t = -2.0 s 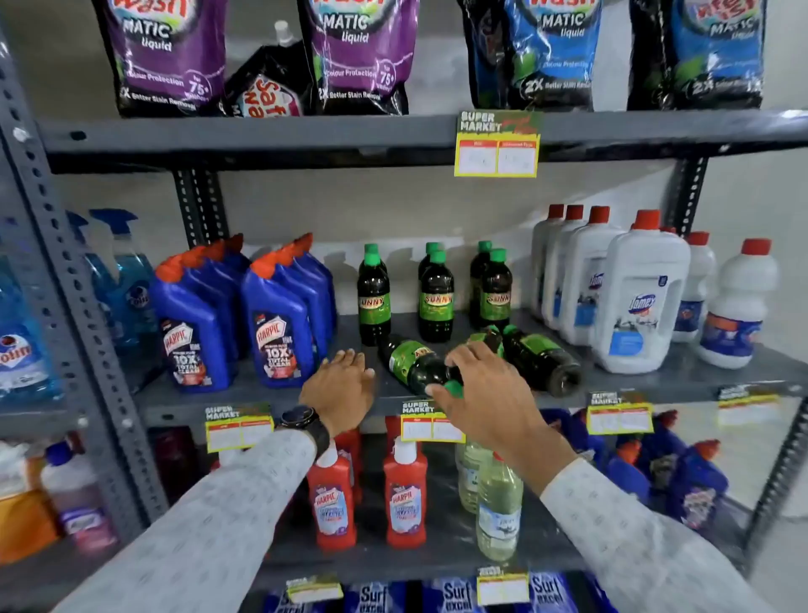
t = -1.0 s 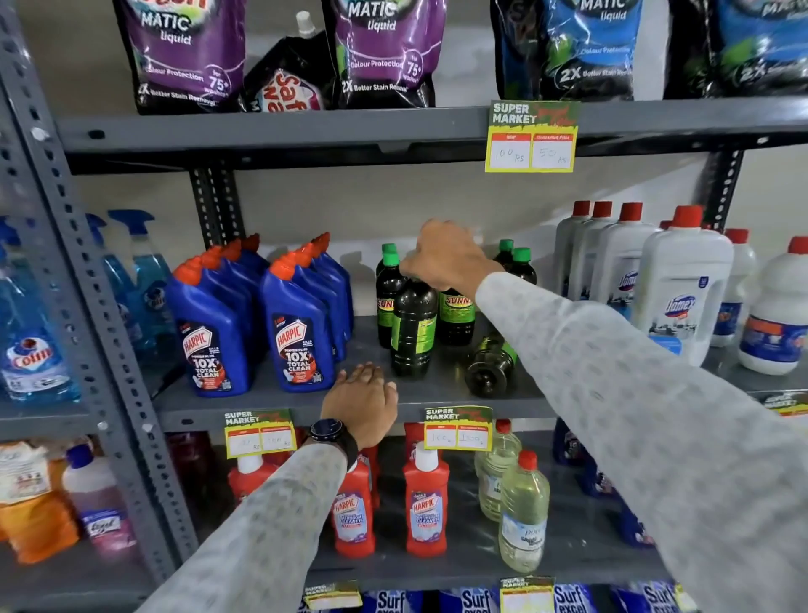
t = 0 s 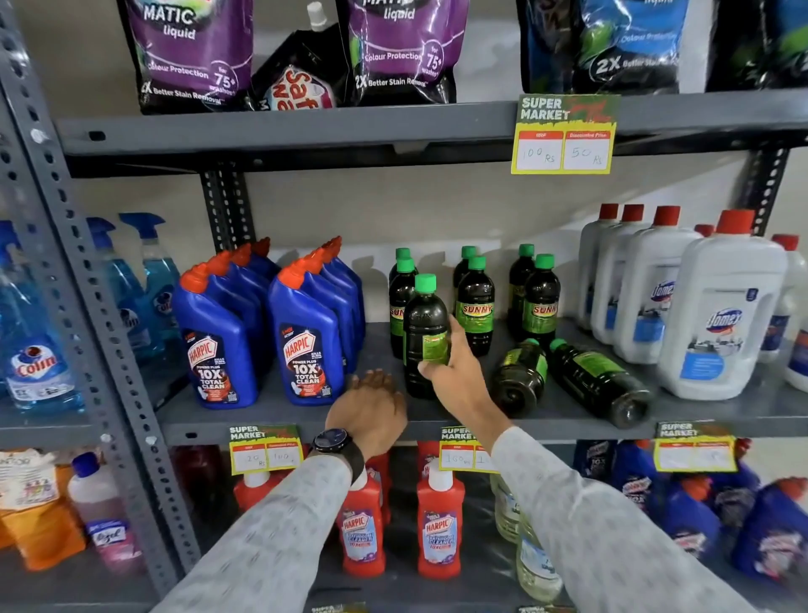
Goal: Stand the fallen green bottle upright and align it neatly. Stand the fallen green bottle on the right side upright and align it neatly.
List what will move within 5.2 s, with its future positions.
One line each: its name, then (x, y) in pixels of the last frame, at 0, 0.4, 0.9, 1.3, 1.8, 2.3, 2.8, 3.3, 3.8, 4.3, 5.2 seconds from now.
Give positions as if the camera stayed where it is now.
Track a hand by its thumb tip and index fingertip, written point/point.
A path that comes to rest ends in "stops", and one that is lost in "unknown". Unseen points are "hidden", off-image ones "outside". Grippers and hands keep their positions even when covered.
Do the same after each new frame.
dark Sunny bottle with green cap: (520, 375) (520, 375) (520, 375) (520, 375) (520, 375) (520, 375) (520, 384) (506, 316) (491, 341) (492, 339) (484, 340)
right hand: (422, 368)/(437, 318) (405, 370)/(439, 329) (407, 367)/(437, 327) (412, 369)/(434, 325) (419, 365)/(439, 323) (447, 320)/(470, 289) (497, 359)/(513, 366) (489, 324)/(519, 296) (473, 357)/(506, 319) (470, 371)/(499, 333) (475, 376)/(493, 335)

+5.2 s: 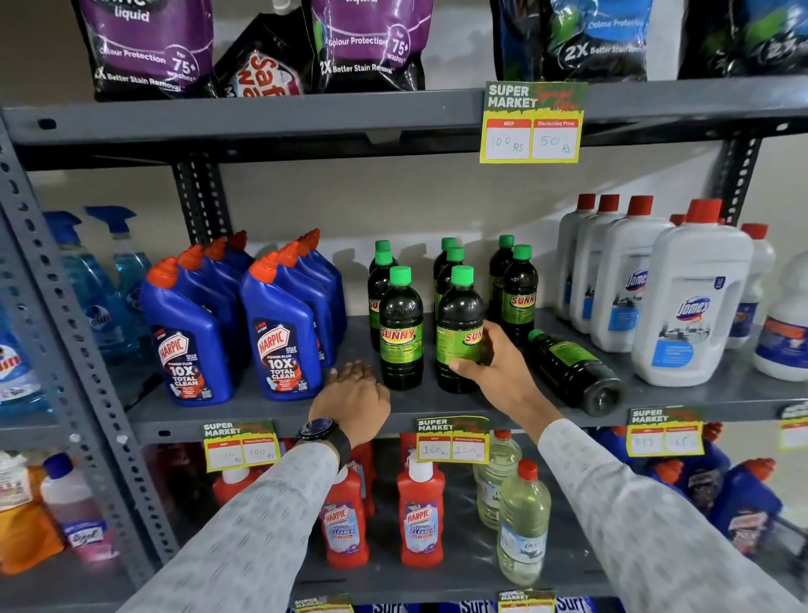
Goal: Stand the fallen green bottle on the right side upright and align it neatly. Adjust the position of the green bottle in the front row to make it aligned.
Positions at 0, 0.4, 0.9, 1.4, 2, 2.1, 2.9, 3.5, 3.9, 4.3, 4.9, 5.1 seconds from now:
dark Sunny bottle with green cap: (400, 330) (400, 330) (400, 330) (400, 330) (400, 330) (400, 330) (400, 330) (400, 330) (400, 330) (401, 329) (389, 332) (385, 335)
dark Sunny bottle with green cap: (574, 372) (574, 372) (574, 372) (572, 373) (531, 316) (527, 324) stops
left hand: (377, 384)/(367, 366) (376, 384)/(366, 366) (376, 385)/(366, 370) (377, 384)/(367, 365) (376, 385)/(366, 367) (376, 385)/(366, 369) (377, 384)/(365, 365) (376, 384)/(366, 365) (375, 375)/(368, 346) (420, 374)/(387, 330) (403, 379)/(378, 334) (397, 382)/(372, 335)
right hand: (452, 367)/(470, 326) (454, 365)/(471, 330) (481, 314)/(503, 288) (538, 358)/(577, 356) (510, 314)/(547, 312) (508, 322)/(546, 318) (504, 360)/(541, 326) (506, 354)/(549, 323) (533, 348)/(568, 333) (443, 374)/(479, 336) (458, 373)/(488, 339) (463, 373)/(492, 338)

